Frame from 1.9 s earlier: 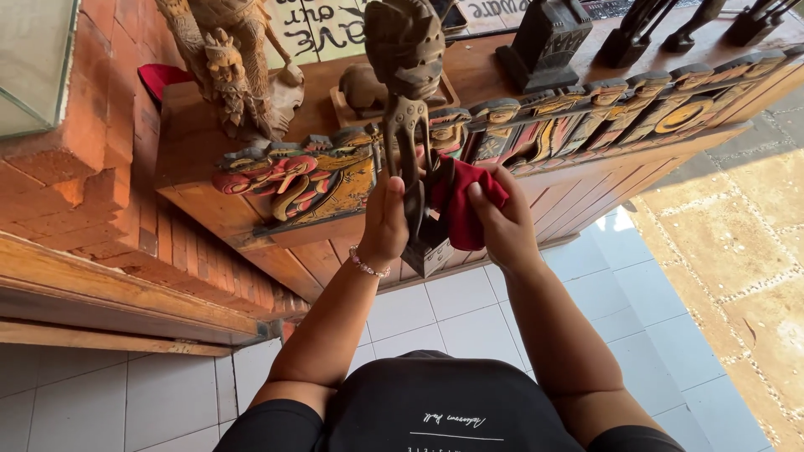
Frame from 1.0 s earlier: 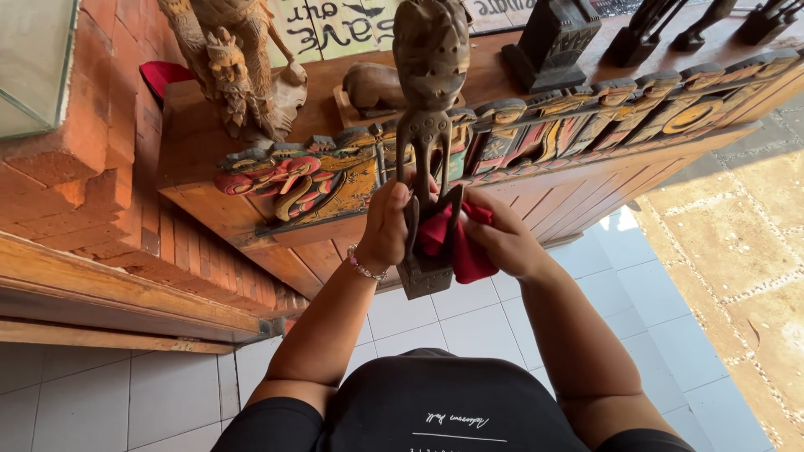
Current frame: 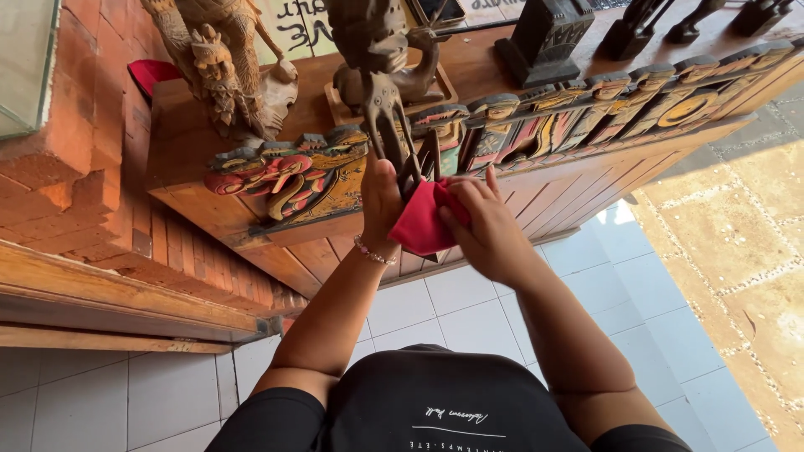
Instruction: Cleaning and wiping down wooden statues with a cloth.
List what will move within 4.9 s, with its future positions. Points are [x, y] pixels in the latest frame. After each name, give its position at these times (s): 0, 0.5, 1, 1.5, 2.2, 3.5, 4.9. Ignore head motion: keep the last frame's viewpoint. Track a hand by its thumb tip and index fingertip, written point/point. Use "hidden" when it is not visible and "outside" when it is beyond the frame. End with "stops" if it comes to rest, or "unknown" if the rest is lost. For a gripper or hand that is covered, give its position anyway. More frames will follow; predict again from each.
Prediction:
dark wooden seated figure statue: [392, 129] [338, 134] [360, 132] [332, 131] [379, 158] [313, 158] [506, 158]
red cloth: [425, 216] [438, 210] [449, 182] [463, 188] [461, 203] [469, 215] [558, 198]
left hand: [383, 158]/[398, 141] [344, 161]/[385, 146] [387, 160]/[377, 142] [374, 154]/[364, 143] [399, 190]/[398, 157] [331, 186]/[342, 156] [547, 209]/[524, 178]
right hand: [447, 210]/[444, 191] [420, 257]/[438, 222] [444, 203]/[462, 147] [426, 240]/[442, 189] [469, 176]/[441, 164] [498, 215]/[471, 195] [565, 200]/[563, 179]

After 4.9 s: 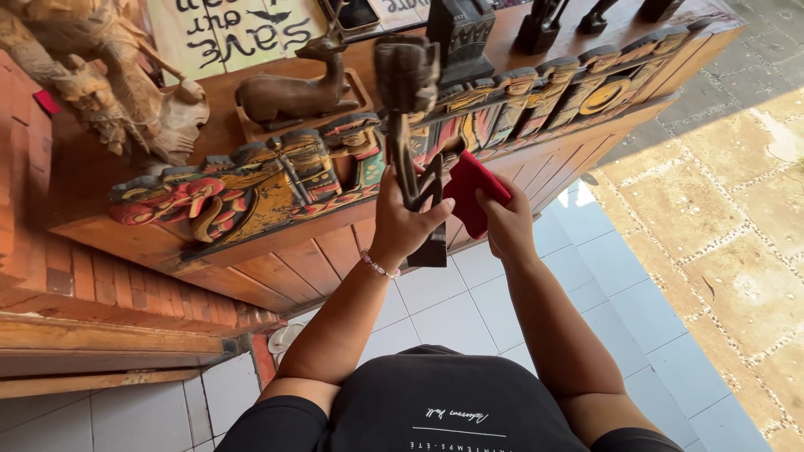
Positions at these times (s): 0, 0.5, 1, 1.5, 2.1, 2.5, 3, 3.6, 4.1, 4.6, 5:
dark wooden seated figure statue: [404, 157] [412, 138] [471, 144] [520, 158] [468, 152] [440, 172] [494, 193] [503, 208] [501, 230] [477, 241] [487, 243]
red cloth: [472, 191] [555, 158] [593, 151] [545, 205] [539, 205] [561, 206] [570, 225] [562, 205] [543, 259] [553, 223] [545, 216]
left hand: [452, 204]/[423, 176] [472, 156]/[436, 134] [524, 166]/[493, 144] [565, 187]/[535, 154] [539, 158]/[492, 150] [510, 165]/[469, 159] [566, 194]/[526, 177] [571, 223]/[536, 196] [568, 228]/[527, 197] [541, 230]/[497, 213] [552, 240]/[507, 220]
right hand: [478, 192]/[475, 172] [563, 174]/[571, 134] [582, 186]/[590, 160] [547, 227]/[539, 209] [545, 240]/[522, 231] [592, 204]/[578, 181] [599, 222]/[559, 193] [591, 204]/[556, 193] [563, 213]/[527, 208] [577, 208]/[533, 200] [572, 206]/[529, 200]

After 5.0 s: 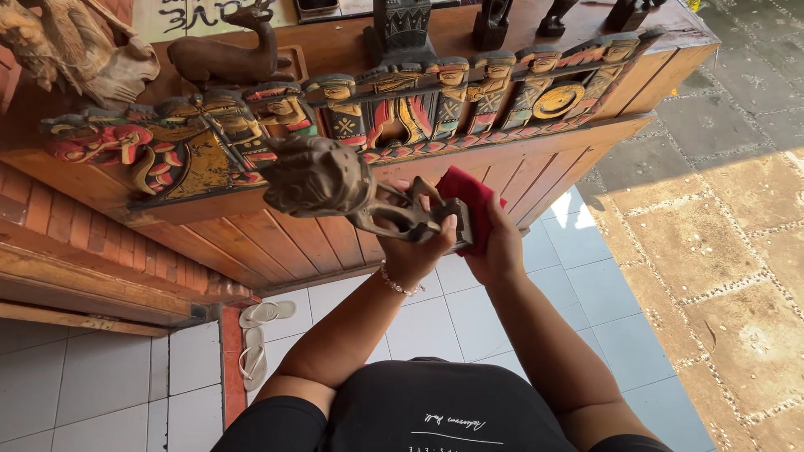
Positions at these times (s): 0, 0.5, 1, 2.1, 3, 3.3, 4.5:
dark wooden seated figure statue: [383, 211] [343, 184] [359, 178] [362, 177] [384, 182] [367, 166] [279, 196]
red cloth: [471, 205] [446, 231] [445, 215] [473, 211] [484, 194] [460, 214] [351, 174]
left hand: [449, 218]/[403, 191] [427, 187]/[385, 160] [367, 152]/[381, 161] [387, 161]/[397, 175] [411, 173]/[419, 183] [399, 168]/[408, 176] [295, 192]/[293, 174]
right hand: [495, 197]/[459, 188] [489, 207]/[457, 197] [425, 259]/[452, 212] [451, 243]/[486, 184] [494, 194]/[474, 174] [464, 240]/[451, 195] [354, 177]/[336, 158]

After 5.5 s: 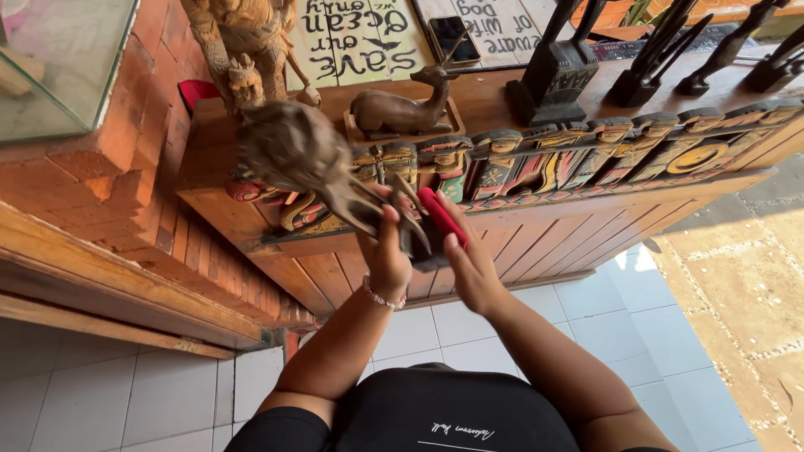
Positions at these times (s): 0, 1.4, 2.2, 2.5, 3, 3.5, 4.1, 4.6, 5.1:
dark wooden seated figure statue: [362, 207] [362, 212] [332, 178] [348, 191] [364, 198] [371, 209] [379, 181] [366, 186] [398, 190]
red cloth: [442, 217] [450, 226] [436, 215] [475, 193] [422, 232] [424, 230] [423, 220] [413, 220] [480, 198]
left hand: [380, 207]/[380, 196] [388, 226]/[388, 198] [373, 190]/[355, 170] [387, 196]/[368, 176] [397, 197]/[370, 179] [409, 211]/[385, 187] [396, 203]/[397, 178] [368, 204]/[391, 186] [397, 203]/[417, 193]
right hand: [446, 234]/[438, 191] [460, 213]/[442, 209] [414, 249]/[411, 219] [481, 212]/[488, 183] [434, 245]/[420, 212] [426, 237]/[419, 205] [414, 250]/[428, 204] [408, 251]/[408, 204] [502, 212]/[486, 182]

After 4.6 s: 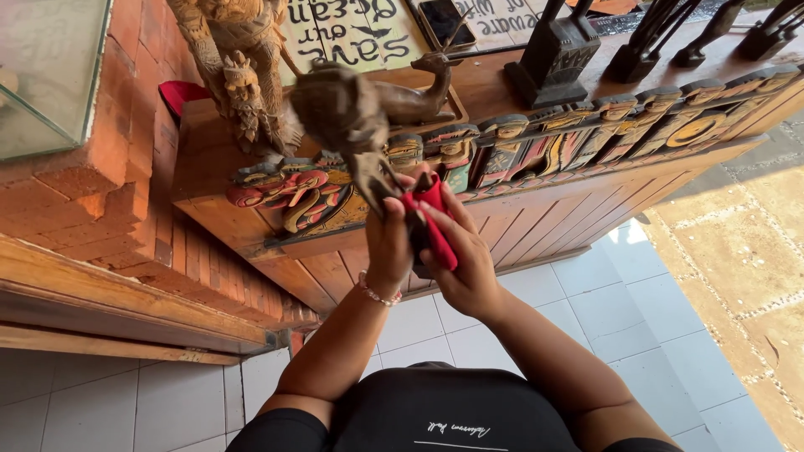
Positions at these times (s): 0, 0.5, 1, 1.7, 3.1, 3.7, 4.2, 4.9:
dark wooden seated figure statue: [377, 186] [410, 187] [469, 194] [523, 189] [513, 184] [507, 201] [510, 228] [528, 217]
red cloth: [431, 220] [498, 192] [477, 189] [549, 174] [495, 214] [541, 184] [594, 161] [672, 140]
left hand: [381, 205]/[402, 184] [411, 202]/[428, 189] [451, 222]/[450, 189] [510, 259]/[483, 184] [500, 258]/[477, 201] [501, 264]/[474, 200] [491, 271]/[487, 203] [499, 275]/[489, 210]
right hand: [427, 253]/[425, 204] [523, 207]/[503, 175] [445, 215]/[457, 191] [561, 156]/[565, 155] [504, 235]/[493, 198] [508, 214]/[536, 161] [528, 179]/[549, 141] [617, 146]/[646, 121]

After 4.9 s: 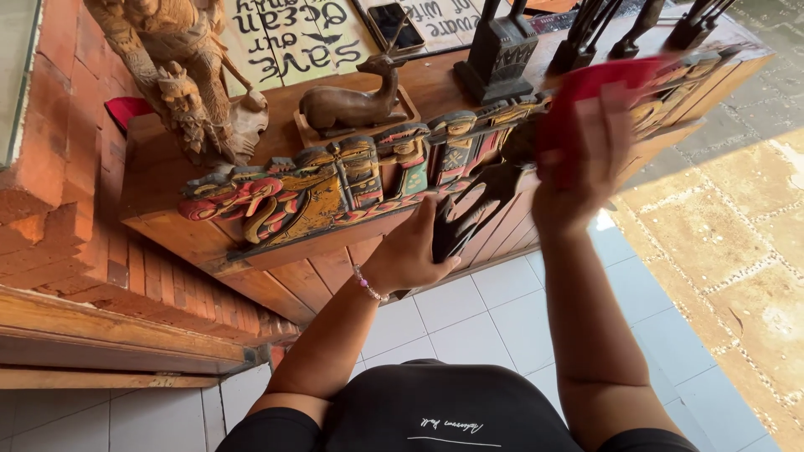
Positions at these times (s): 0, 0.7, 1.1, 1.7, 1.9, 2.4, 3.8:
dark wooden seated figure statue: [480, 201] [513, 200] [563, 226] [638, 218] [638, 216] [607, 192] [654, 237]
red cloth: [597, 113] [591, 118] [664, 149] [670, 186] [685, 192] [626, 215] [712, 198]
left hand: [458, 259]/[442, 197] [512, 253]/[490, 185] [526, 281]/[529, 224] [605, 270]/[604, 238] [622, 282]/[606, 257] [585, 245]/[588, 250] [613, 260]/[604, 275]
right hand: [549, 123]/[572, 97] [527, 174]/[551, 124] [702, 172]/[639, 141] [680, 180]/[671, 158] [689, 185]/[683, 179] [591, 251]/[614, 201] [661, 229]/[660, 218]

